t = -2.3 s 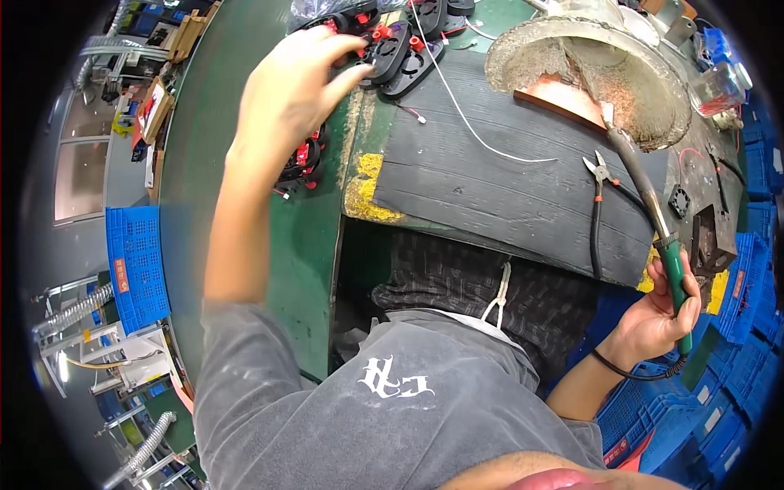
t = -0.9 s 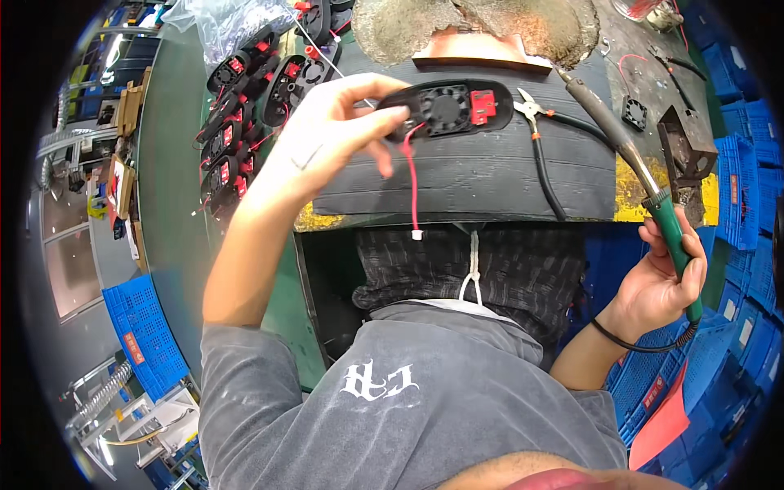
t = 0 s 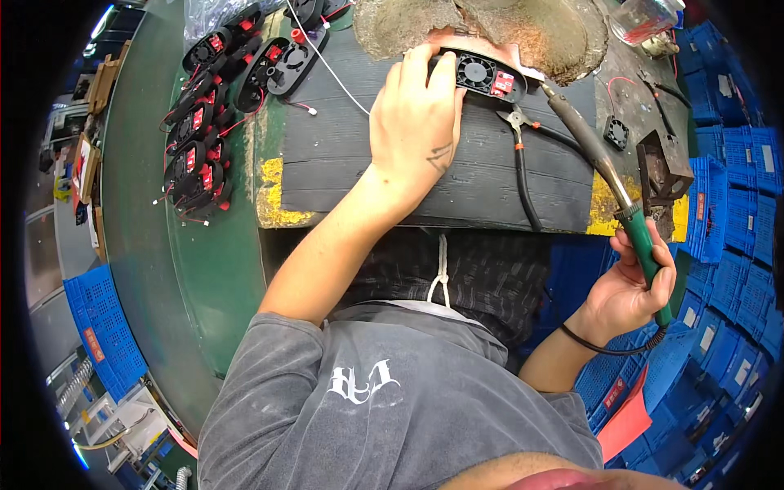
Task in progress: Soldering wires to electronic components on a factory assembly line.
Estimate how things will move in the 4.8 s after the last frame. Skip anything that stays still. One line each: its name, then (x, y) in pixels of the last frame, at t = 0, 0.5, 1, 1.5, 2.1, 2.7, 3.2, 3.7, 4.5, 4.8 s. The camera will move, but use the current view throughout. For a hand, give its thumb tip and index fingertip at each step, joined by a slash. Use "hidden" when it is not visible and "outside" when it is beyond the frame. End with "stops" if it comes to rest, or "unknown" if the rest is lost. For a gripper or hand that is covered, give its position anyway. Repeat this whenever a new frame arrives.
green-handled soldering iron: (622, 196) (625, 194) (626, 189) (627, 186) (624, 180) (611, 180) (613, 182) (617, 184) (624, 194) (615, 188)
solder wire: (333, 73) (333, 73) (341, 95) (308, 81) (357, 50) (354, 55) (354, 56) (350, 60) (356, 64) (356, 63)
left hand: (459, 92)/(449, 53) (472, 89)/(444, 52) (384, 144)/(387, 132) (415, 112)/(440, 93) (463, 79)/(478, 66) (453, 83)/(468, 70) (458, 86)/(471, 71) (456, 84)/(467, 71) (458, 100)/(473, 83) (458, 100)/(473, 83)
right hand: (670, 277)/(653, 241) (672, 269)/(656, 235) (678, 268)/(663, 233) (680, 268)/(662, 229) (683, 260)/(660, 223) (675, 256)/(650, 222) (673, 256)/(649, 224) (676, 257)/(653, 226) (682, 272)/(659, 237) (677, 265)/(653, 231)

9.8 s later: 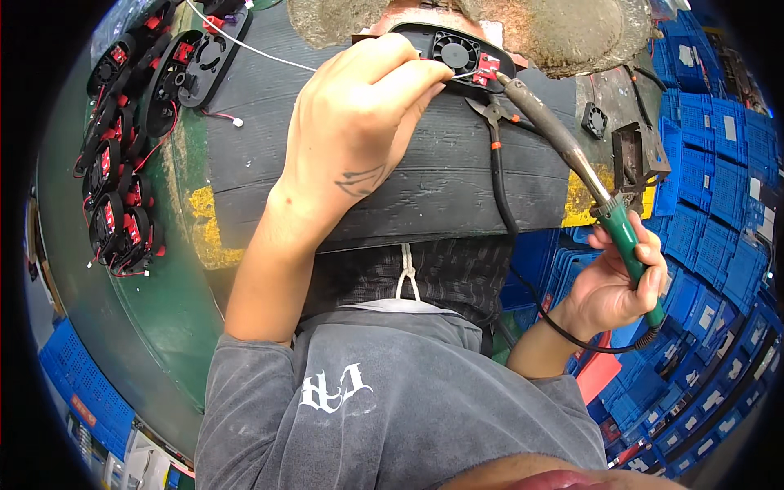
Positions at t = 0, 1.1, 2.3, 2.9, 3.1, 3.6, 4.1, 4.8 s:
green-handled soldering iron: (600, 194) (610, 219) (614, 207) (610, 199) (608, 198) (606, 208) (610, 213) (611, 223)
solder wire: (287, 62) (262, 69) (257, 87) stops
black oval fan housing: (453, 55) (459, 64) (69, 110) (114, 65) (110, 70) (103, 74) stops
black oval fan housing: (170, 81) (170, 81) (170, 81) (170, 81) (170, 81) (170, 81) (175, 107) (439, 73)
left hand: (430, 86)/(438, 72) (414, 64)/(411, 40) unknown
right hand: (659, 273)/(635, 243) (643, 292)/(635, 265) (649, 279)/(638, 247) (648, 276)/(638, 244) (649, 277)/(638, 249) (645, 284)/(635, 256) (646, 287)/(637, 263) (645, 297)/(635, 268)

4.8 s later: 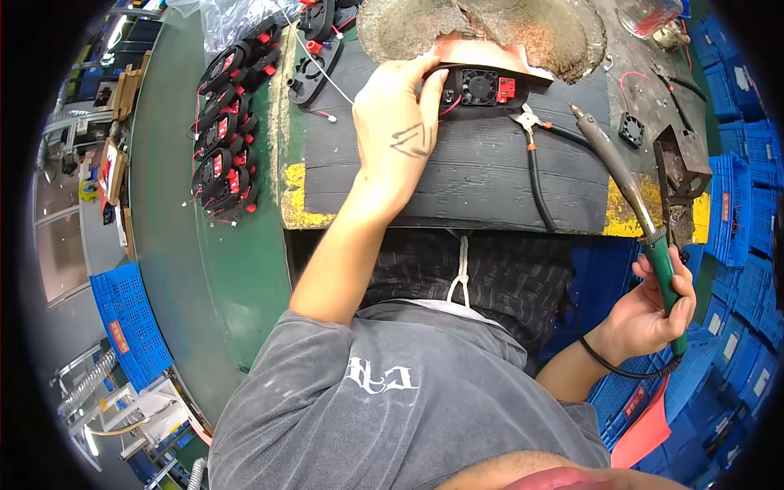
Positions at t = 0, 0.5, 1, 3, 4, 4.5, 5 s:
green-handled soldering iron: (647, 223) (643, 213) (642, 209) (617, 160) (620, 161) (624, 163) (634, 170)
solder wire: (331, 81) (331, 81) (331, 81) (366, 72) (367, 72) (369, 74) (373, 76)
left hand: (442, 77)/(436, 67) (474, 103)/(466, 62) (399, 114)/(410, 98) (461, 90)/(475, 75) (458, 86)/(471, 72) (458, 92)/(471, 76) (462, 95)/(477, 80)
right hand: (686, 306)/(674, 271) (688, 299)/(675, 261) (689, 291)/(674, 253) (689, 230)/(660, 200) (689, 233)/(661, 201) (693, 236)/(664, 205) (699, 248)/(674, 212)

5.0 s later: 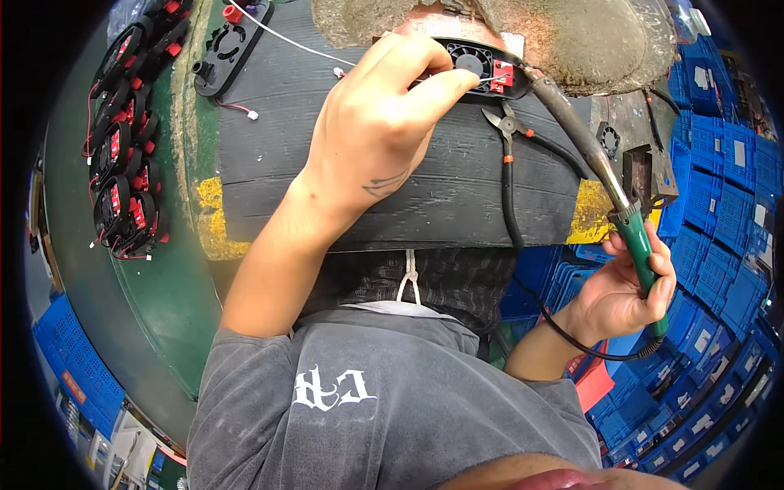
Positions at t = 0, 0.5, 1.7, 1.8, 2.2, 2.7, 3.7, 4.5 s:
left hand: (440, 89)/(468, 75) (445, 88)/(472, 75) (436, 86)/(467, 70) (436, 87)/(467, 70) (433, 87)/(464, 71) (431, 87)/(462, 70) (448, 90)/(477, 76) (459, 88)/(490, 74)

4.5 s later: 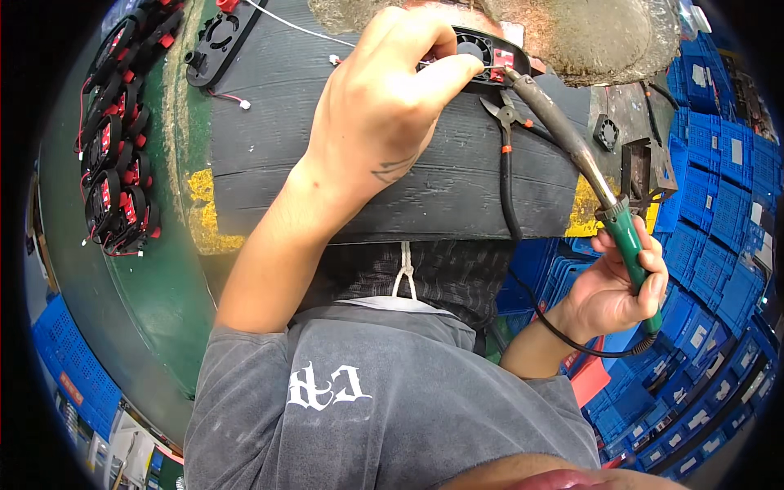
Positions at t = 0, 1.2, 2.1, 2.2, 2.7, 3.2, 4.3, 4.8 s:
green-handled soldering iron: (605, 195) (610, 201) (609, 199) (609, 199) (610, 195) (608, 194) (615, 228) (604, 199)
solder wire: (323, 36) (318, 34) (314, 38) (311, 39) (312, 39) (315, 37) (249, 64) (249, 64)
black oval fan housing: (470, 53) (470, 53) (470, 53) (470, 53) (470, 53) (470, 53) (482, 57) (463, 89)
left hand: (458, 75)/(490, 61) (467, 73)/(486, 61) (484, 55)/(493, 58) (482, 56)/(489, 61) (482, 49)/(493, 46) (481, 45)/(493, 42) (452, 92)/(481, 10) (429, 123)/(426, 51)
right hand: (661, 281)/(641, 249) (661, 286)/(642, 255) (663, 284)/(641, 253) (666, 287)/(644, 250) (665, 282)/(643, 250) (664, 282)/(643, 249) (650, 312)/(640, 281) (644, 283)/(632, 247)

